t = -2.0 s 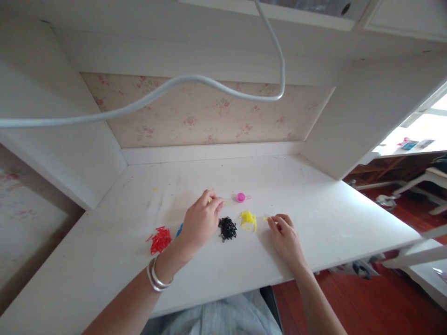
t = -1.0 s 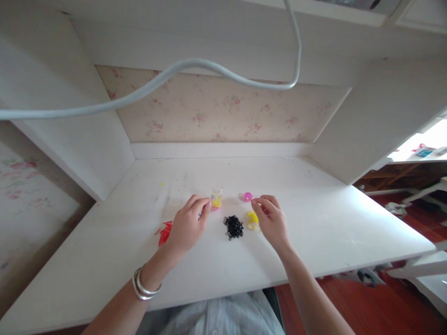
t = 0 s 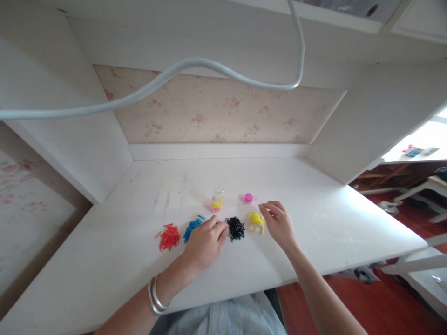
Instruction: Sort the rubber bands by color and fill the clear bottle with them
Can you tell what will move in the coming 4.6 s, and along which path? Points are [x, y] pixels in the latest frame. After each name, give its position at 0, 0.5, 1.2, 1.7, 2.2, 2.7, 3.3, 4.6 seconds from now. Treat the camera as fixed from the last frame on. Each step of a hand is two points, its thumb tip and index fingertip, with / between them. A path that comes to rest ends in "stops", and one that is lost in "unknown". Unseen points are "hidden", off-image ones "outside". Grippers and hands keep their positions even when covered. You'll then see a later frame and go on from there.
yellow rubber band: hidden hidden [255, 218] [236, 198] [221, 189] hidden hidden hidden
yellow rubber band: hidden [263, 228] [271, 225] [271, 225] [270, 225] [247, 197] [218, 189] hidden
left hand: [226, 230]/[229, 230] [254, 230]/[253, 231] [253, 222]/[253, 225] [232, 197]/[232, 198] [217, 186]/[219, 187] [212, 201]/[214, 202] [206, 215]/[210, 217] [253, 223]/[252, 227]
right hand: [262, 206]/[258, 208] [265, 231]/[264, 229] [275, 226]/[270, 226] [276, 226]/[271, 227] [274, 226]/[270, 227] [253, 199]/[248, 200] [223, 185]/[219, 187] [270, 222]/[263, 222]

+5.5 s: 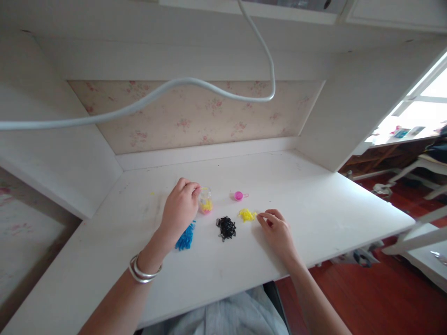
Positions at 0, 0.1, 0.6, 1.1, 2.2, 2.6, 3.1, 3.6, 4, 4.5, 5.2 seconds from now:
yellow rubber band: [255, 214] [255, 214] [246, 210] [203, 189] hidden hidden hidden hidden hidden hidden hidden
yellow rubber band: hidden hidden hidden hidden hidden [242, 213] [234, 210] [203, 189] [204, 193] hidden hidden
yellow rubber band: hidden hidden hidden hidden hidden [254, 215] [259, 212] [259, 210] [256, 207] [208, 188] hidden
left hand: [200, 189]/[201, 190] [199, 189]/[201, 189] [197, 203]/[200, 203] [199, 225]/[204, 228] [240, 228]/[237, 229] [243, 220]/[243, 224] [232, 209]/[232, 213] [198, 188]/[201, 187] [199, 191]/[203, 190] [191, 216]/[196, 218] [195, 222]/[200, 224]
right hand: [260, 216]/[257, 218] [260, 216]/[257, 218] [251, 209]/[248, 211] [208, 187]/[207, 189] [259, 216]/[254, 211] [258, 216]/[255, 217] [263, 213]/[261, 219] [266, 212]/[263, 212] [261, 209]/[258, 211] [214, 187]/[212, 187] [223, 187]/[222, 189]

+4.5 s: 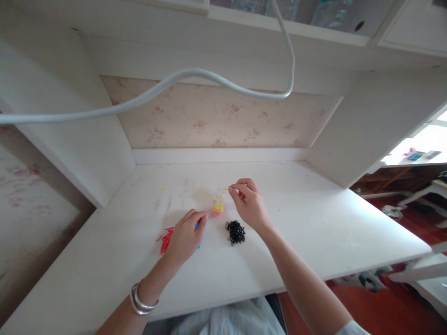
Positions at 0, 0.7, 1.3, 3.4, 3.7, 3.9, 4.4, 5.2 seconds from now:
yellow rubber band: hidden hidden [260, 222] [219, 193] hidden hidden hidden hidden
left hand: [206, 216]/[210, 218] [209, 222]/[213, 225] [250, 227]/[248, 228] unknown
right hand: [233, 189]/[229, 190] [239, 191]/[237, 193] [266, 224]/[260, 220] [224, 187]/[220, 190] [238, 189]/[234, 190] [263, 202]/[259, 203] [270, 223]/[266, 223] [272, 216]/[269, 216]

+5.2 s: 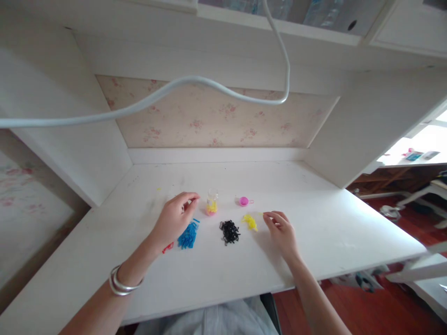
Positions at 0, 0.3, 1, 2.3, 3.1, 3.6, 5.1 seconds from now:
yellow rubber band: [261, 215] [227, 198] [213, 191] hidden hidden hidden hidden
yellow rubber band: hidden hidden hidden hidden [250, 216] [217, 193] hidden
yellow rubber band: hidden hidden hidden [256, 228] [263, 224] [265, 224] [212, 190]
left hand: [197, 201]/[199, 198] [189, 220]/[190, 222] [191, 224]/[193, 229] [248, 226]/[248, 228] [250, 214]/[248, 217] [214, 188]/[213, 190] [208, 224]/[212, 231]
right hand: [266, 215]/[262, 215] [232, 199]/[230, 199] [219, 191]/[216, 190] [261, 226]/[259, 229] [270, 223]/[265, 224] [270, 224]/[266, 226] [216, 188]/[214, 189]

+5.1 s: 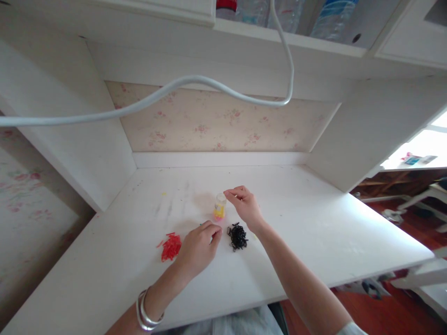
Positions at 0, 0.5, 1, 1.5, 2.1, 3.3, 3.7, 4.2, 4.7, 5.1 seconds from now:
yellow rubber band: hidden hidden hidden [252, 222] [225, 198] hidden hidden hidden hidden hidden
yellow rubber band: hidden hidden hidden [266, 232] [267, 230] [222, 200] hidden hidden hidden hidden
left hand: [219, 231]/[223, 237] [243, 242]/[242, 240] [261, 237]/[259, 239] [248, 219]/[247, 224] [222, 195]/[224, 195] [212, 234]/[217, 236] [227, 238]/[230, 241] [251, 227]/[249, 228] [251, 221]/[250, 224] [251, 214]/[250, 218]
right hand: [226, 193]/[223, 194] [254, 203]/[250, 207] [269, 239]/[262, 236] [274, 234]/[267, 234] [275, 232]/[269, 234] [240, 196]/[238, 198] [266, 222]/[262, 222] [264, 227]/[259, 224] [267, 224]/[263, 223] [274, 226]/[267, 224]

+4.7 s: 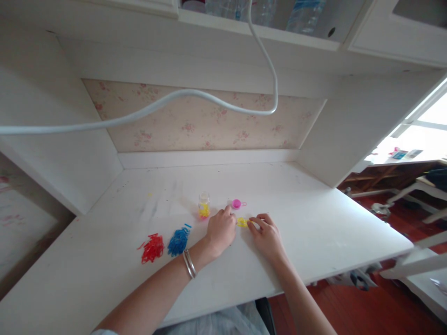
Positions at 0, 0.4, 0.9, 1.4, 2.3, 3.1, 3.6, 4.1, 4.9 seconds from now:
yellow rubber band: [237, 221] [233, 216] [201, 195] [204, 197] hidden hidden hidden hidden hidden
yellow rubber band: hidden hidden [250, 223] [250, 224] [254, 215] [200, 193] hidden hidden hidden
left hand: [234, 219]/[234, 223] [231, 212]/[231, 216] [197, 191]/[199, 195] [200, 191]/[203, 195] [168, 231]/[173, 232] [171, 233]/[177, 236] [197, 235]/[202, 241] [231, 226]/[233, 226] [229, 218]/[230, 220]
right hand: [251, 222]/[248, 221] [258, 223]/[252, 221] [254, 222]/[250, 221] [254, 221]/[251, 223] [257, 216]/[255, 217] [204, 191]/[201, 194] [244, 207]/[241, 209] [257, 229]/[253, 224] [261, 228]/[257, 228]

